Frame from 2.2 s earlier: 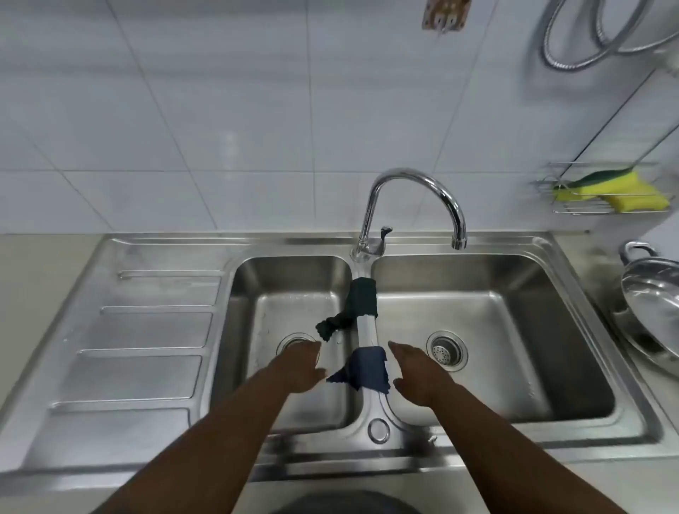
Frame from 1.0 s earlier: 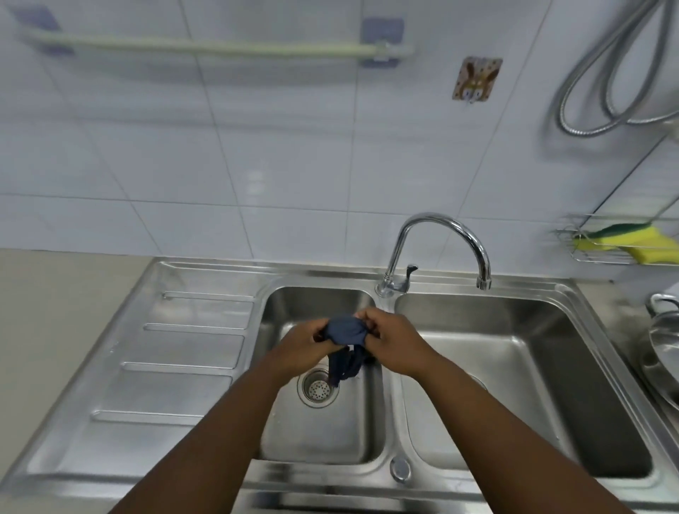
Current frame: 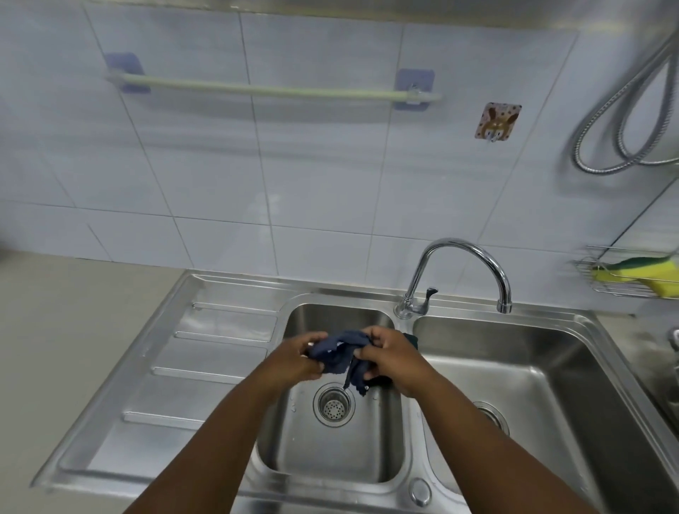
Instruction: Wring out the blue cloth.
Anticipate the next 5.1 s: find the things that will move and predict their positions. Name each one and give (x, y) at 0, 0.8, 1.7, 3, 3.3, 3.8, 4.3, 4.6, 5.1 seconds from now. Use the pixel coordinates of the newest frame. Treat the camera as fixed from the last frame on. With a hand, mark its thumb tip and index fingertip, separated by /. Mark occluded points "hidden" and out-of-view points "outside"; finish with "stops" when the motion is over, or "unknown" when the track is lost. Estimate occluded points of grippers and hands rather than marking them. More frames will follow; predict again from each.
blue cloth: (344, 353) (357, 384) (346, 385) (345, 401) (342, 407) (355, 401) (346, 411) (344, 414) (349, 409)
left hand: (322, 370)/(328, 335) (357, 365)/(359, 350) (342, 396)/(339, 377) (343, 434)/(332, 413) (346, 437)/(344, 427) (346, 411)/(348, 403) (332, 417)/(331, 418) (345, 443)/(347, 436) (345, 430)/(345, 411)
right hand: (357, 353)/(352, 342) (343, 371)/(334, 381) (345, 396)/(346, 383) (352, 417)/(359, 404) (345, 404)/(342, 384) (343, 424)/(350, 424) (350, 419)/(350, 409) (367, 446)/(359, 415) (348, 429)/(352, 400)

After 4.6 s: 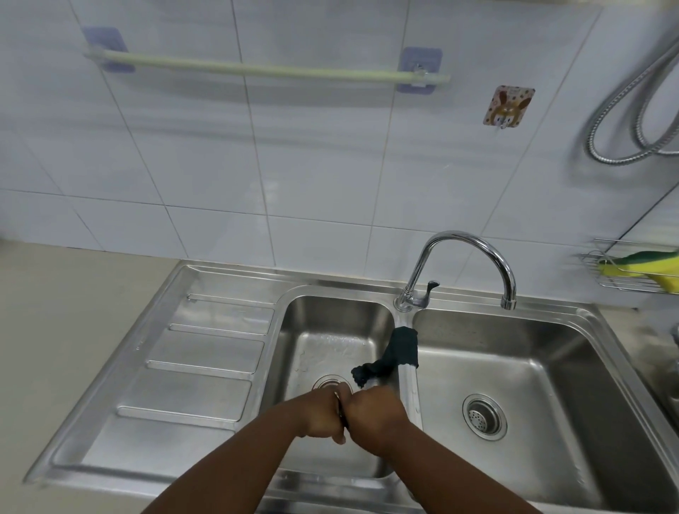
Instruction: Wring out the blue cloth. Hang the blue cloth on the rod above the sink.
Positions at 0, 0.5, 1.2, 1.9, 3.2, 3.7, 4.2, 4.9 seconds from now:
blue cloth: (342, 411) (347, 406) (351, 377) (378, 353) (337, 347) (322, 338) (349, 270) (347, 305)
left hand: (343, 441)/(345, 433) (343, 427)/(343, 407) (321, 362)/(330, 361) (297, 319)/(280, 303) (319, 271)/(326, 275) (259, 273)/(266, 265) (284, 302)/(285, 307) (270, 322)/(274, 323)
right hand: (365, 443)/(358, 412) (346, 426)/(350, 396) (369, 363)/(365, 375) (387, 319)/(388, 319) (377, 325)/(379, 332) (404, 329)/(402, 337) (417, 320)/(414, 329) (420, 333)/(417, 347)

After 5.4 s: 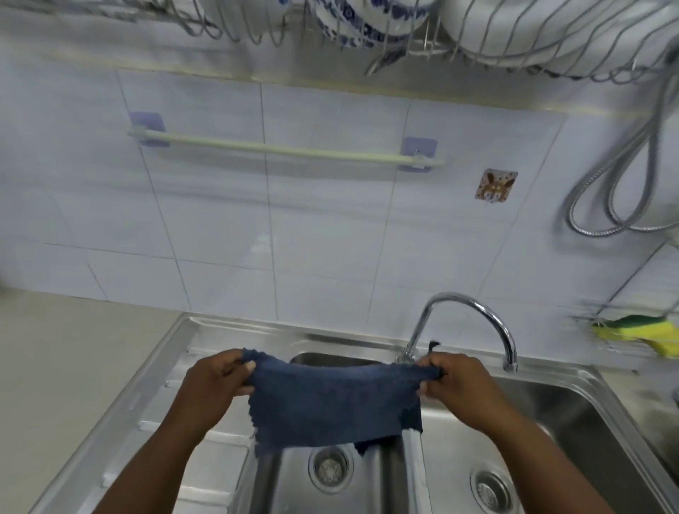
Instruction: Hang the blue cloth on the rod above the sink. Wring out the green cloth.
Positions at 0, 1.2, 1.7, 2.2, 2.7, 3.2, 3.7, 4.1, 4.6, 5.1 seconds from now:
blue cloth: (334, 405) (337, 345) (282, 181) (271, 204) (271, 203) (274, 201) (248, 196) (253, 192) (220, 173) (220, 173)
left hand: (250, 363)/(252, 361) (236, 284)/(241, 283) (146, 105)/(157, 84) (183, 134)/(179, 118) (185, 120)/(158, 106) (177, 142)/(178, 136) (149, 158)/(152, 126) (173, 172)/(152, 128) (322, 345)/(306, 319) (377, 429)/(373, 405)
right hand: (428, 387)/(420, 386) (411, 301)/(404, 301) (320, 118)/(321, 94) (291, 168)/(285, 129) (291, 128)/(306, 130) (299, 147)/(303, 149) (281, 164)/(285, 152) (294, 164)/(297, 137) (393, 351)/(397, 336) (423, 428)/(419, 390)

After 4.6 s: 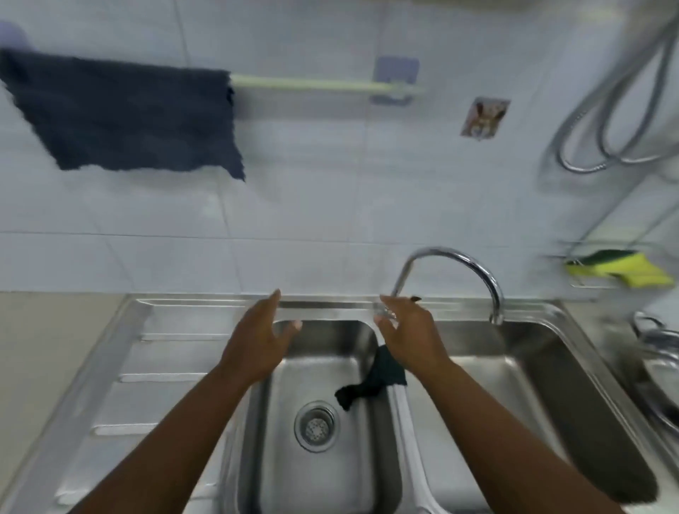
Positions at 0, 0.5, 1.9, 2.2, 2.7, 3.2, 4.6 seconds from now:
dark green cloth: (382, 374) (390, 366) (345, 366) (330, 371) (322, 372) (343, 423) (339, 419)
left hand: (298, 322)/(277, 292) (363, 392)/(356, 368) (339, 359)/(345, 335) (322, 357)/(322, 336) (343, 422)/(344, 372) (342, 409)/(344, 398) (328, 416)/(331, 398)
right hand: (378, 319)/(380, 301) (409, 385)/(403, 347) (335, 393)/(336, 344) (329, 390)/(326, 355) (337, 379)/(323, 344) (329, 407)/(327, 398) (327, 446)/(335, 440)

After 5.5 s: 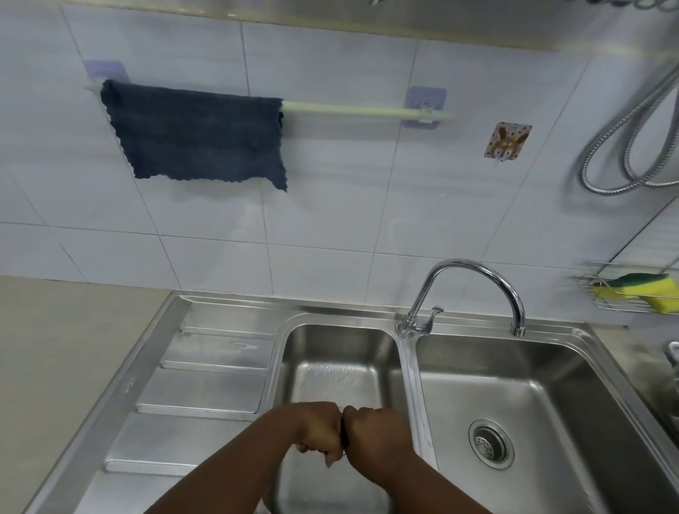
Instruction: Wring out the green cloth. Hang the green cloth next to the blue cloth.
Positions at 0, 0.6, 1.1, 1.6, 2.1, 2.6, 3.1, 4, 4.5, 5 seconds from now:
dark green cloth: (344, 431) (351, 432) (349, 420) (353, 422) (346, 422) (353, 390) (355, 383) (378, 389) (365, 392) (359, 329)
left hand: (332, 464)/(332, 457) (345, 431)/(343, 425) (338, 419)/(330, 422) (351, 440)/(342, 437) (348, 438)/(339, 431) (347, 385)/(346, 378) (302, 390)/(316, 383) (335, 394)/(326, 386) (276, 347)/(285, 351) (292, 347)/(296, 348)
right hand: (361, 465)/(360, 452) (341, 466)/(348, 457) (355, 429)/(358, 434) (373, 442)/(372, 433) (358, 438)/(360, 425) (363, 377)/(355, 382) (405, 348)/(394, 357) (399, 331)/(402, 353) (428, 342)/(433, 357) (418, 353)/(411, 355)

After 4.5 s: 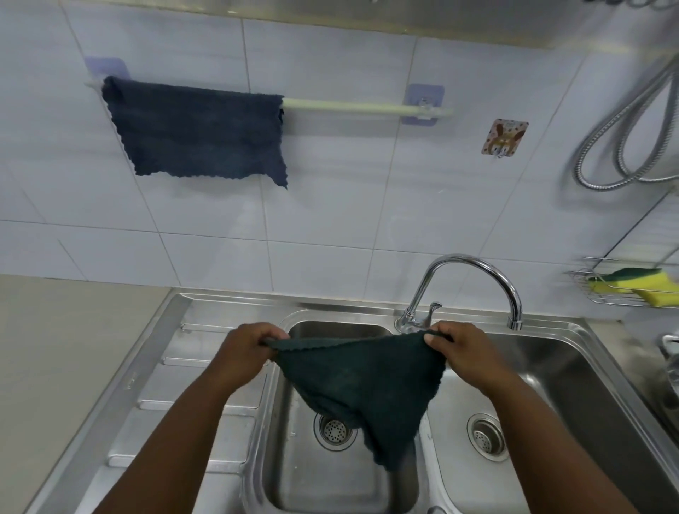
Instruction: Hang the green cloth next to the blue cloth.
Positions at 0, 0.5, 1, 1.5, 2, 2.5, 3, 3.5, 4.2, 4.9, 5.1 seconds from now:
dark green cloth: (366, 385) (359, 323) (355, 369) (340, 394) (348, 352) (353, 247) (339, 126) (338, 139) (331, 151) (333, 150) (337, 150)
left hand: (277, 341)/(286, 346) (294, 341)/(298, 342) (279, 309)/(287, 314) (284, 362)/(279, 376) (262, 325)/(267, 323) (253, 176)/(262, 167) (239, 39)/(241, 16) (266, 104)/(266, 79) (260, 81)/(248, 86) (286, 97)/(273, 104) (286, 100)/(275, 103)
right hand: (427, 335)/(433, 350) (418, 346)/(411, 348) (430, 319)/(422, 323) (426, 367)/(427, 377) (439, 337)/(429, 334) (454, 179)/(446, 172) (424, 75)/(428, 45) (400, 132)/(392, 86) (386, 94)/(401, 108) (388, 117)/(393, 83) (396, 112)/(401, 88)

